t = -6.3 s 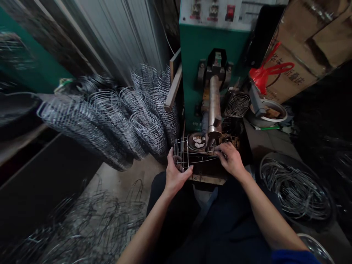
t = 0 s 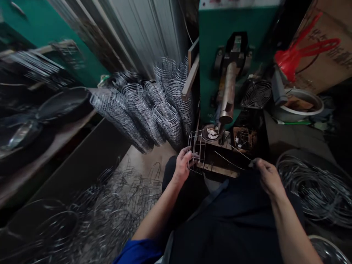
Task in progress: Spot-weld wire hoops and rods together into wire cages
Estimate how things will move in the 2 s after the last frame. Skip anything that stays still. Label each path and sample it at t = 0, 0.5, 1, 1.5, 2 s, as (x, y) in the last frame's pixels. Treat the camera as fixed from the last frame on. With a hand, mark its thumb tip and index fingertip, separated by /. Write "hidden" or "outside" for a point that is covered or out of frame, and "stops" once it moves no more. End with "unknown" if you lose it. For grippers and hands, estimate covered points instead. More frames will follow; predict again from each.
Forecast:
wire cage frame: (197, 150) (199, 144) (206, 144) (209, 141) (211, 139)
wire hoop: (232, 155) (223, 150) (223, 146) (224, 144) (225, 142)
left hand: (191, 151)/(191, 148) (195, 148)/(197, 144) (202, 146)/(201, 140) (207, 143)/(203, 136) (209, 140)/(206, 133)
right hand: (259, 159)/(254, 166) (238, 149)/(248, 160) (236, 143)/(247, 153) (234, 141)/(245, 149) (237, 138)/(248, 145)

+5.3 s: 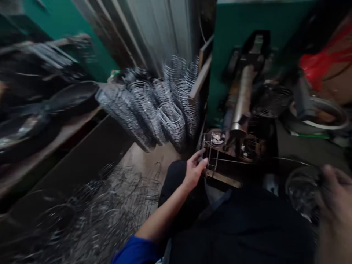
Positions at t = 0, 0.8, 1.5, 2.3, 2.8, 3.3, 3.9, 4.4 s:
wire cage frame: (211, 156) (209, 161) (216, 158) (218, 153) (219, 152) (220, 153) (211, 187) (209, 187)
wire hoop: (234, 161) (237, 169) (234, 164) (235, 158) (236, 158) (237, 158) hidden hidden
wire hoop: hidden (248, 159) (235, 155) (234, 149) (235, 149) (237, 148) hidden hidden
left hand: (208, 158)/(206, 150) (207, 165)/(205, 156) (213, 162)/(210, 154) (217, 156)/(213, 149) (217, 154)/(214, 148) (218, 153)/(216, 147) (202, 186)/(199, 157) (206, 187)/(205, 180)

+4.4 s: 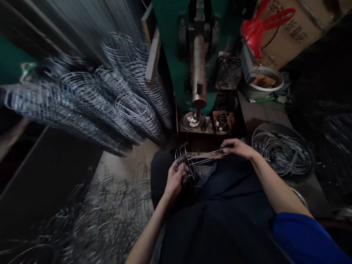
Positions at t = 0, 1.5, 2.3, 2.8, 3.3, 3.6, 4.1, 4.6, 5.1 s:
wire cage frame: (190, 163) (193, 129) (194, 129) (192, 126) (192, 124) (192, 123) (213, 175) (216, 183) (208, 169)
left hand: (186, 163)/(185, 158) (194, 130)/(184, 121) (194, 133)/(186, 124) (191, 129)/(184, 121) (191, 125)/(184, 118) (191, 124)/(185, 117) (190, 170)/(194, 171) (200, 153)/(202, 148) (190, 133)/(193, 132)
right hand: (222, 151)/(221, 150) (220, 115)/(227, 123) (220, 121)/(223, 127) (215, 118)/(222, 124) (215, 114)/(222, 120) (215, 114)/(221, 120) (236, 141)/(230, 138) (221, 149)/(216, 142) (212, 131)/(210, 129)

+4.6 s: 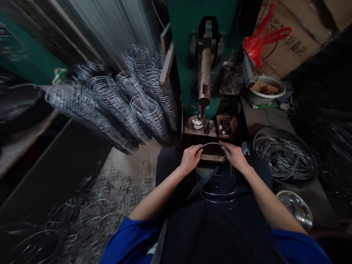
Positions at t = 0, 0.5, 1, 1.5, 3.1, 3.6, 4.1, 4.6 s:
wire cage frame: (217, 180) (210, 165) (208, 163) (208, 161) (212, 154) (206, 151) (205, 146) (194, 145)
short wire rod: hidden hidden hidden hidden hidden hidden (300, 184) (212, 140)
left hand: (202, 150)/(205, 146) (195, 131)/(197, 131) (191, 127)/(193, 129) (190, 126)/(193, 129) (187, 155)/(193, 153) (204, 160)/(195, 151) (206, 157)/(194, 144) (197, 155)/(186, 142)
right hand: (223, 148)/(218, 142) (215, 131)/(213, 129) (212, 126)/(211, 125) (211, 124)/(210, 125) (232, 139)/(228, 135) (285, 206)/(287, 209) (291, 180)/(290, 182) (215, 141)/(209, 140)

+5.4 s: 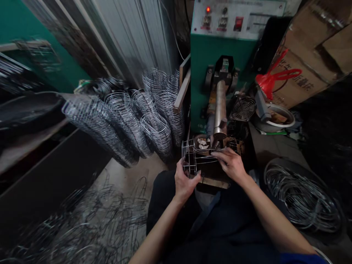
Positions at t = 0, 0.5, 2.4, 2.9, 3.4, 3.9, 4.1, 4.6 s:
wire cage frame: (194, 157) (193, 155) (205, 205) (205, 178) (199, 170) (194, 159) (193, 155) (192, 152)
short wire rod: hidden hidden hidden (279, 196) (219, 168) (216, 157) (214, 154) (213, 150)
left hand: (200, 171)/(186, 157) (198, 168)/(186, 155) (209, 225)/(199, 199) (206, 192)/(195, 174) (199, 180)/(190, 166) (194, 169)/(186, 157) (194, 165)/(185, 154) (192, 161)/(185, 151)
right hand: (219, 157)/(211, 154) (217, 154)/(212, 152) outside (280, 200)/(277, 195) (223, 174)/(216, 168) (220, 161)/(213, 160) (219, 158)/(211, 156) (216, 154)/(210, 153)

